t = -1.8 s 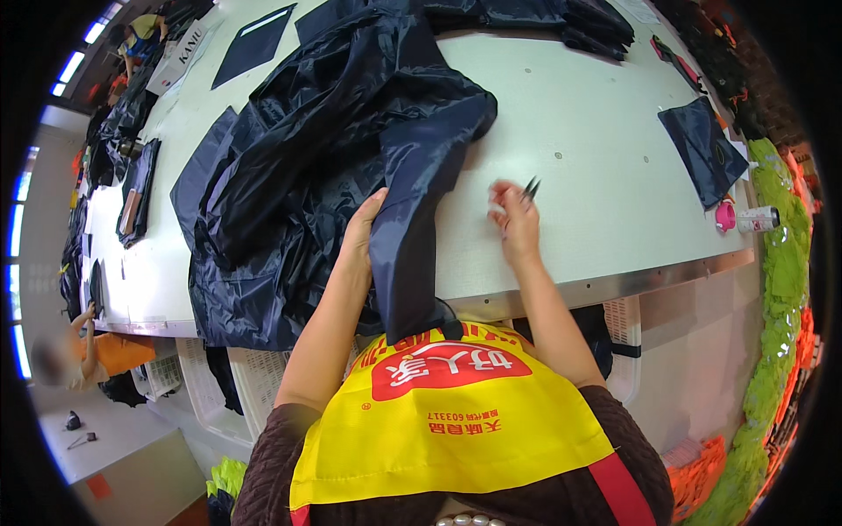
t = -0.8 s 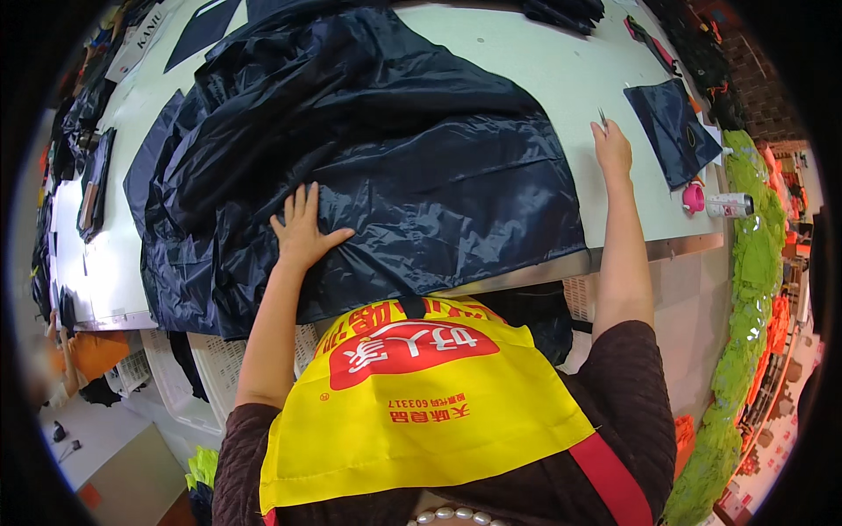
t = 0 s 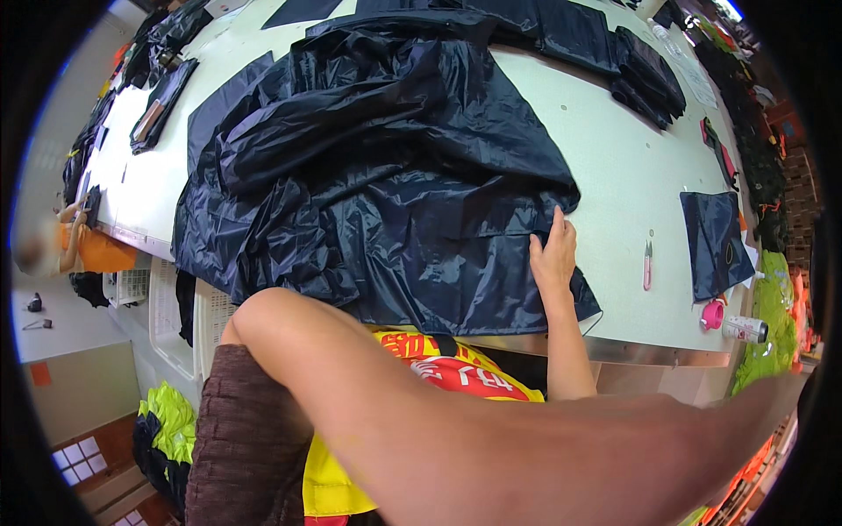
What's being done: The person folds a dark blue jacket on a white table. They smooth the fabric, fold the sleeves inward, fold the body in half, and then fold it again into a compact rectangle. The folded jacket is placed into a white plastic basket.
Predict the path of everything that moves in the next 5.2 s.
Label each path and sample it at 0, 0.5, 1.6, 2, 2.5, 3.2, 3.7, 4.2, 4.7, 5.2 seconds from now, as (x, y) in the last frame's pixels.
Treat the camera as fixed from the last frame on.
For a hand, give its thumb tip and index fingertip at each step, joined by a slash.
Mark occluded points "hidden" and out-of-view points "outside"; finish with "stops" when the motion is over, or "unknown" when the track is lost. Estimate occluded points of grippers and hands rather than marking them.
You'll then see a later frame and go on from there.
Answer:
dark blue jacket: (382, 184) (294, 182) (199, 370) (159, 430) (337, 142) (358, 128) (320, 156) (300, 162) (335, 161) (320, 171)
left hand: outside/(698, 500) (422, 139)/(402, 89) (124, 456)/(111, 441) (106, 390)/(103, 373) (177, 79)/(170, 73) (252, 252)/(237, 223) (285, 211)/(275, 198) (249, 191)/(249, 190) (349, 199)/(353, 194) (368, 209)/(374, 207)
right hand: (533, 234)/(557, 207) (361, 372)/(337, 354) (307, 370)/(310, 362) (534, 424)/(550, 334) outside (531, 179)/(535, 178) (425, 257)/(439, 250) (420, 224)/(423, 234) (392, 201)/(392, 204) (373, 215)/(360, 196)

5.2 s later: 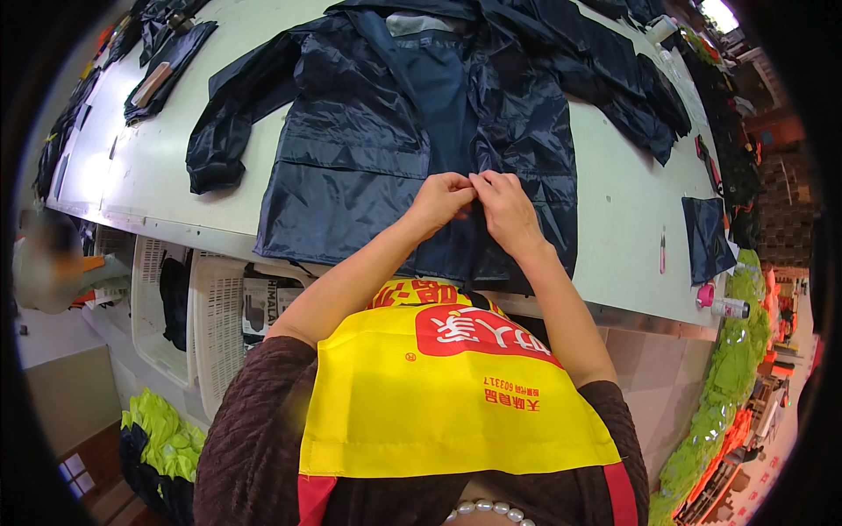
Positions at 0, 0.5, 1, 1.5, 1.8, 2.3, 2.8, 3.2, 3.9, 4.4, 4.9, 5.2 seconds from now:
dark blue jacket: (428, 145) (427, 142) (419, 144) (417, 149) (418, 148) (413, 142) (411, 137) (407, 136) (423, 137) (439, 144) stops
left hand: (475, 190)/(476, 190) (468, 168)/(465, 177) (473, 219)/(471, 218) (497, 230)/(488, 230) (460, 240)/(448, 232) (420, 232)/(404, 223) (419, 228)/(406, 222) (404, 242)/(402, 235) (405, 191)/(428, 199) (458, 210)/(466, 213) (462, 210)/(470, 218) (464, 215)/(469, 220)
right hand: (487, 196)/(479, 176) (470, 227)/(472, 226) (468, 304)/(467, 299) (500, 247)/(499, 242) (482, 235)/(479, 241) (452, 213)/(447, 214) (417, 203)/(431, 193) (415, 207)/(421, 200) (454, 194)/(451, 191) (477, 217)/(475, 214) stops

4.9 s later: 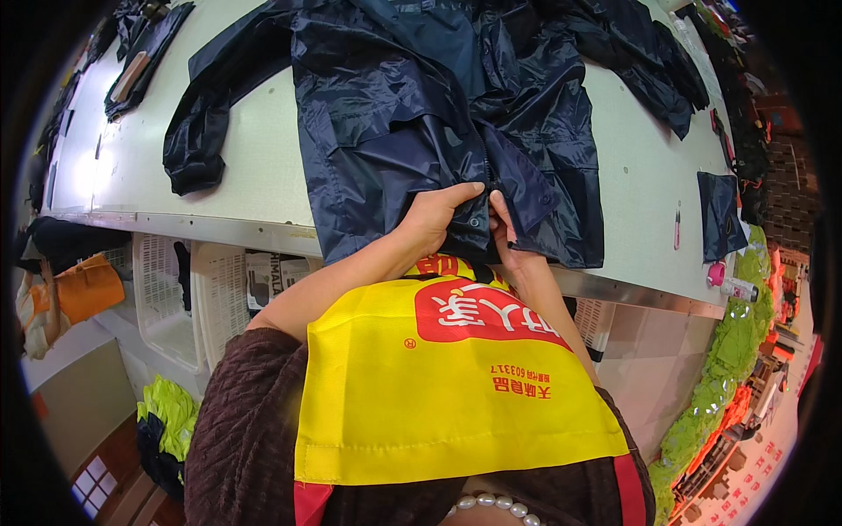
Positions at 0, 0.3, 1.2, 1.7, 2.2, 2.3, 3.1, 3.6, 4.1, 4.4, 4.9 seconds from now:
dark blue jacket: (450, 118) (449, 117) (461, 105) (436, 100) (406, 89) (387, 88) (411, 110) (449, 121) (449, 135) (424, 158) (420, 162)
left hand: (478, 185)/(486, 192) (479, 189)/(485, 195) (462, 208)/(458, 198) (380, 217)/(359, 209) (285, 188)/(270, 176) (265, 183)/(250, 174) (266, 174)/(257, 177) (249, 168)/(239, 177) (261, 165)/(254, 172) (275, 152)/(276, 160) (272, 158)/(277, 158)
right hand: (491, 196)/(494, 190) (490, 195)/(497, 188) (486, 205)/(487, 203) (597, 116)/(604, 94) (625, 94)/(625, 88) (643, 133)/(643, 129) (529, 65)/(543, 64) (643, 121)/(638, 105) (618, 153)/(614, 138) (642, 207)/(636, 209) (381, 164)/(384, 151)

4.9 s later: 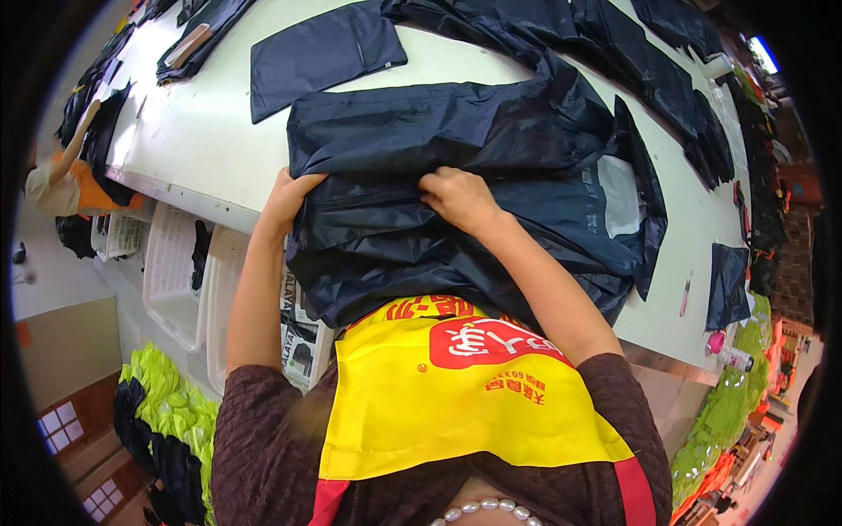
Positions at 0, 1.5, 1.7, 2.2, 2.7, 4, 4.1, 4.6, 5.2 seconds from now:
dark blue jacket: (460, 204) (487, 188) (470, 186) (495, 153) (499, 162) (505, 175) (507, 175) (504, 169) (471, 155)
left hand: (323, 170)/(326, 170) (310, 105)/(297, 127) (316, 78)/(307, 90) (332, 40)/(315, 36) (520, 177)/(517, 139) (538, 157)/(525, 147) (539, 157)/(526, 146) (542, 152)/(530, 144) (339, 141)/(336, 137)
right hand: (424, 199)/(429, 187) (607, 125)/(607, 118) (595, 134)/(604, 135) (608, 104)/(609, 98) (609, 156)/(608, 136) (614, 176)/(617, 174) (615, 176)/(618, 174) (585, 160)/(586, 154) (491, 140)/(492, 128)

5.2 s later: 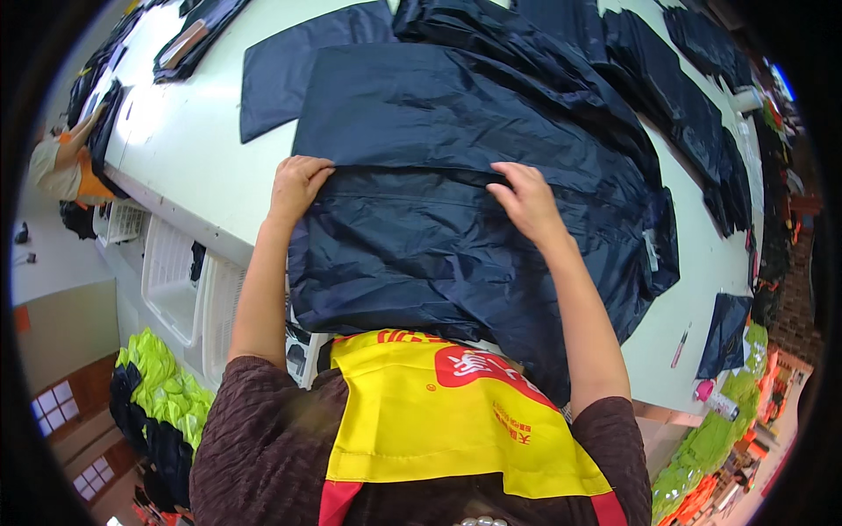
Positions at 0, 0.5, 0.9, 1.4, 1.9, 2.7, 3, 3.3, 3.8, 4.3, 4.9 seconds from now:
dark blue jacket: (474, 197) (441, 189) (437, 184) (451, 184) (508, 209) (427, 244) (312, 265) (284, 356) (532, 202) (525, 207) (545, 206)
left hand: (331, 170)/(329, 164) (308, 169)/(307, 163) (309, 167)/(306, 169) (310, 167)/(302, 168) (431, 224)/(431, 212) (320, 454)/(335, 436) (105, 371)/(94, 359) unknown
right hand: (496, 185)/(499, 169) (455, 171)/(457, 165) (462, 174)/(464, 167) (458, 175)/(463, 168) (649, 301)/(650, 302) (560, 233)/(589, 206) (495, 179)/(493, 167) (518, 457)/(517, 445) (638, 357)/(626, 350) (640, 352)/(631, 349) (625, 337)/(620, 350)

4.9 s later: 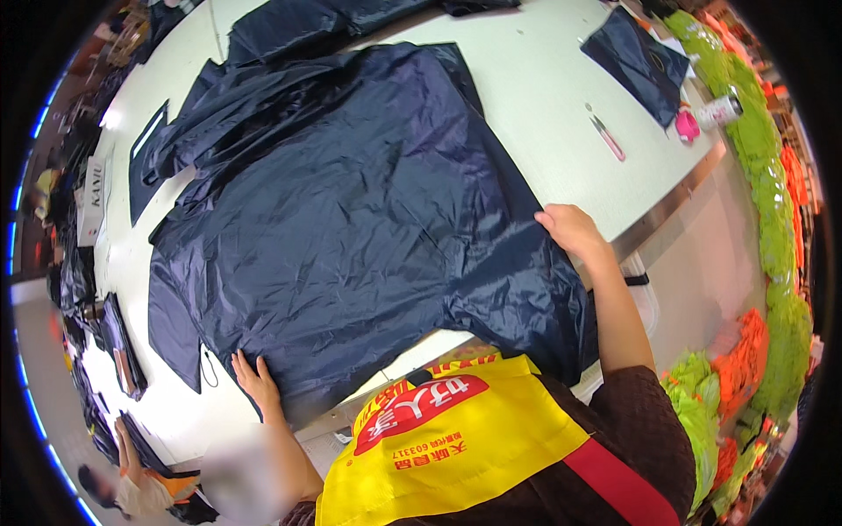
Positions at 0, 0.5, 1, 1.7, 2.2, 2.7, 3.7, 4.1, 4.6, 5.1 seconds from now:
dark blue jacket: (362, 210) (346, 234) (338, 236) (327, 225) (328, 238) (336, 228) (300, 242) (311, 248) stops
left hand: (256, 359)/(237, 353) (259, 374)/(238, 373) (278, 320)/(247, 309) (241, 263)/(216, 254) (301, 378)/(263, 365) (462, 314)/(462, 277) (249, 355)/(241, 354) (244, 398)/(233, 388) (236, 383)/(243, 385) (248, 376)/(238, 360)
right hand: (535, 207)/(551, 218) (458, 66)/(474, 69) (416, 156)/(411, 111) (347, 145)/(346, 111) (489, 218)/(493, 176) (569, 322)/(555, 309) (431, 317)/(415, 264) (463, 319)/(431, 292) (438, 212)/(435, 165) (423, 288)/(405, 236)

